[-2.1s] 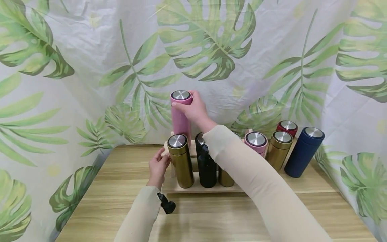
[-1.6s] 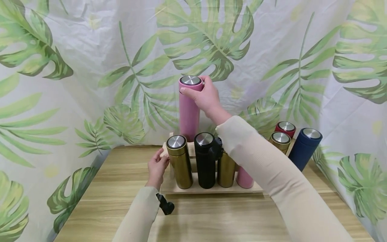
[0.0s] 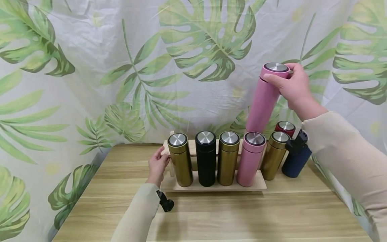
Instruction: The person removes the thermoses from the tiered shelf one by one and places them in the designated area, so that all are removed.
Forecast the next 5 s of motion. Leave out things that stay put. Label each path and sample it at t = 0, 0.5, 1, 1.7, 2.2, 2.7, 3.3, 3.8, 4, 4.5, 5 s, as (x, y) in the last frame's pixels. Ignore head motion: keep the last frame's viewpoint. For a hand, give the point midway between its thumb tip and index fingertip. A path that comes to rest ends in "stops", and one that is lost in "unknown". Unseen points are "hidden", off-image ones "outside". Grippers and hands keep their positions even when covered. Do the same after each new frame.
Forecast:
pink thermos: (266, 99) (288, 102) (312, 113) (318, 141) (306, 156) (298, 162) (293, 163) stops
left hand: (160, 150) (160, 150) (160, 150) (160, 150) (160, 149) (160, 149) (160, 149) (160, 149) (160, 148) (150, 128) (162, 130)
right hand: (263, 72) (290, 73) (315, 82) (320, 118) (307, 138) (300, 144) (294, 145) (301, 141) (307, 135) (303, 148) (279, 168)

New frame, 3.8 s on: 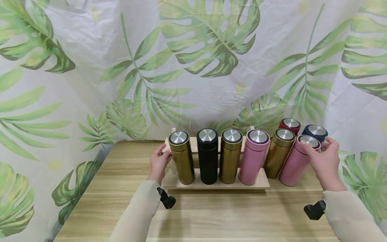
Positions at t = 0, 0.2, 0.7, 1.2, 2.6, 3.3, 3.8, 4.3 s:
gold thermos: (183, 158) (183, 158) (183, 158) (183, 158) (182, 158) (171, 155) (155, 146) (148, 141)
left hand: (161, 147) (161, 146) (151, 126) (163, 128) (176, 142) (163, 139) (146, 129) (139, 127)
right hand: (306, 139) (313, 133) (308, 146) (283, 167) (256, 178) stops

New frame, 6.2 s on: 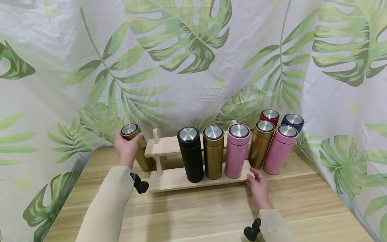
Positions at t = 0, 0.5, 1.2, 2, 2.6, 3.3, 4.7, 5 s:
black thermos: (191, 155) (191, 155) (191, 155) (191, 155) (192, 156) (192, 154) (165, 156) (150, 156)
left hand: (128, 131) (129, 132) (124, 118) (162, 125) (182, 141) (185, 144) (154, 142) (138, 144)

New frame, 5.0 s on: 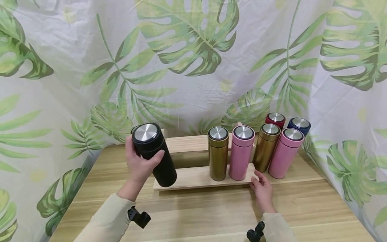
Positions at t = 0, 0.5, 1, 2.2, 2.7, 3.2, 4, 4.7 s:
black thermos: (156, 155) (133, 153) (121, 155) (127, 153) stops
left hand: (146, 142) (121, 140) (110, 138) (116, 142) (118, 142) (117, 141) (109, 127) (151, 122)

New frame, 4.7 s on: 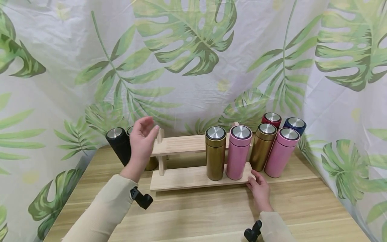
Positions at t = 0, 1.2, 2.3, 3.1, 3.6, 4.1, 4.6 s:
gold thermos: (215, 154) (215, 154) (215, 154) (200, 160) (174, 164) (146, 167) (129, 163)
left hand: (148, 122) (203, 138) (210, 138) (191, 144) (163, 151) (130, 153) (115, 152)

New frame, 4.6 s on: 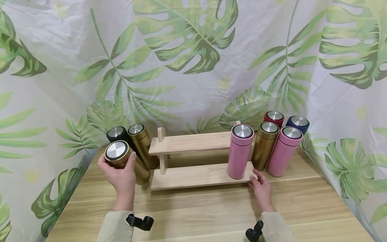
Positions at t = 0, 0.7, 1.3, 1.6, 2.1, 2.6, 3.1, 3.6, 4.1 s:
gold thermos: (129, 163) (135, 161) (138, 161) (139, 160) stops
left hand: (116, 151) (122, 150) (126, 149) (129, 147) (130, 145) (126, 142) (140, 137) (172, 134) (205, 138)

